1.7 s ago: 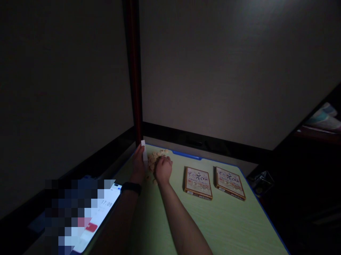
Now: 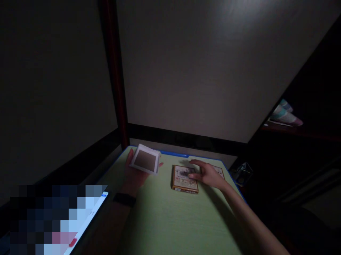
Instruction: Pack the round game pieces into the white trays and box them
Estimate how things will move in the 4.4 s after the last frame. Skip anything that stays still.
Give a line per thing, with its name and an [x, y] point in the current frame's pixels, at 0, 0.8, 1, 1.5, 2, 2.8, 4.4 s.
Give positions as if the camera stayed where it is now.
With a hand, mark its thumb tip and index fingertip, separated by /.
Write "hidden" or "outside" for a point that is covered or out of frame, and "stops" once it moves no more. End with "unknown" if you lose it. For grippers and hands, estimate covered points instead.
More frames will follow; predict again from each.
white cardboard tray: [145, 159] [189, 159] [197, 159] [200, 163] stops
white cardboard tray: hidden hidden hidden hidden hidden [184, 193] [185, 183]
orange printed box lid: [218, 174] [214, 167] [221, 162] [210, 163] [217, 165] stops
orange printed box lid: [184, 178] [184, 178] [184, 178] [184, 178] [184, 179] [183, 177] [220, 177]
right hand: [187, 176]/[186, 163] [210, 177]/[207, 156] [216, 168]/[215, 150] [210, 176]/[205, 155] [195, 175]/[195, 170] [191, 177]/[190, 170] [228, 179]/[226, 172]

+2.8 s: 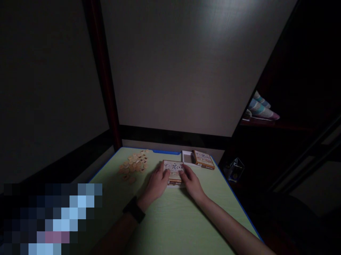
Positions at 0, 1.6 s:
white cardboard tray: [174, 186] [175, 177]
orange printed box lid: [174, 171] [209, 170]
left hand: [167, 170]/[166, 161] [177, 187]/[166, 168]
right hand: [181, 170]/[180, 165] [216, 171]/[214, 165]

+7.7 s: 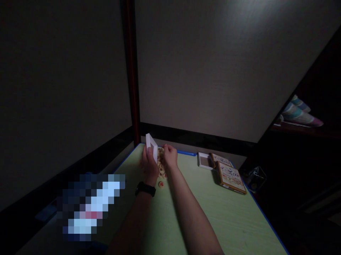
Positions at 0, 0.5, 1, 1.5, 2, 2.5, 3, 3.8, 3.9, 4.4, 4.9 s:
white cardboard tray: [152, 149] [188, 166] [196, 186] [201, 178] stops
left hand: [148, 148]/[149, 143] [162, 147]/[162, 142] [168, 177]/[165, 171] [163, 188]/[163, 182] [158, 177]/[162, 175] [155, 170]/[159, 165] [153, 166]/[155, 160] [152, 163]/[156, 160] [152, 164]/[156, 163] [152, 165]/[156, 165] [151, 163]/[155, 161]
right hand: [165, 146]/[160, 149] [197, 162]/[195, 161] [199, 189]/[201, 186] [200, 189]/[202, 191] [198, 192]/[195, 189] [174, 179]/[170, 172] [165, 165]/[163, 159] [168, 164]/[162, 162] [165, 165]/[160, 163] [161, 170]/[157, 168] [166, 170]/[163, 167]

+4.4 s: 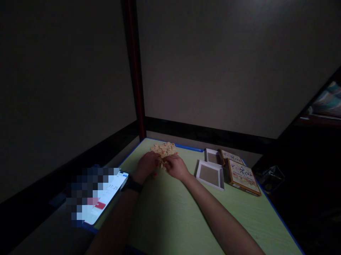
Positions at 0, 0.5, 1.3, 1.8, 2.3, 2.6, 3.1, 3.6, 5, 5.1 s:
left hand: [157, 160]/[161, 160] [156, 157]/[160, 156] [154, 155]/[157, 157] [162, 158]/[163, 159] [158, 157]/[162, 154] [157, 161]/[164, 153] [159, 159]/[162, 156] [159, 158]/[160, 159] [157, 158]/[158, 160] [156, 159]/[157, 161]
right hand: [165, 164]/[161, 163] [171, 165]/[168, 162] [169, 163]/[165, 160] [169, 164]/[162, 158] [170, 161]/[164, 157] [169, 164]/[161, 158] [170, 163]/[164, 160] [183, 149]/[178, 146] [180, 156]/[174, 156] [180, 156]/[175, 156]

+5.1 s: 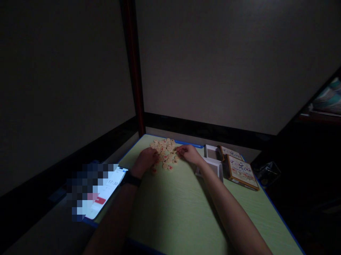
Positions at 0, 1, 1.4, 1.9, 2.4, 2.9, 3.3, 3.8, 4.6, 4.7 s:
left hand: [156, 155]/[157, 157] [152, 149]/[155, 148] [153, 153]/[158, 150] [153, 151]/[157, 150] [158, 156]/[163, 152] [161, 157]/[164, 155] [160, 158]/[164, 157] [158, 158]/[162, 157] [155, 151]/[159, 151] [159, 153]/[164, 154]
right hand: [180, 152]/[174, 152] [172, 162]/[168, 160] [170, 161]/[168, 163] [172, 158]/[169, 161] [176, 153]/[172, 156] [183, 158]/[174, 157] [183, 157]/[176, 157] [182, 156]/[177, 156] [180, 155]/[174, 154] [181, 152]/[175, 151]

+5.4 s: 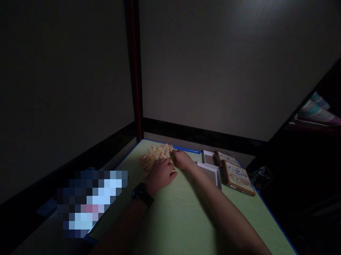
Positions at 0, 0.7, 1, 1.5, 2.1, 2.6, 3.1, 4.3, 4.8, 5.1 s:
white cardboard tray: [209, 176] [206, 175] [206, 176] [202, 182] [202, 183] [203, 183] [205, 184] [198, 187] stops
round wooden game piece: hidden hidden hidden hidden [178, 168] [179, 168] [188, 171] [194, 182] stops
left hand: [176, 173]/[173, 171] [175, 172]/[176, 170] [176, 171]/[177, 168] [177, 168]/[181, 163] [178, 169]/[182, 163] [178, 170]/[184, 164] [187, 174]/[187, 161] [183, 182]/[185, 181] stops
right hand: [175, 159]/[172, 156] [202, 169]/[198, 167] [202, 168]/[196, 165] [202, 168]/[193, 162] [198, 171]/[193, 172] [197, 171]/[193, 172] [190, 176]/[184, 172] [195, 173]/[188, 172] [193, 177]/[188, 173] [189, 175]/[191, 175]

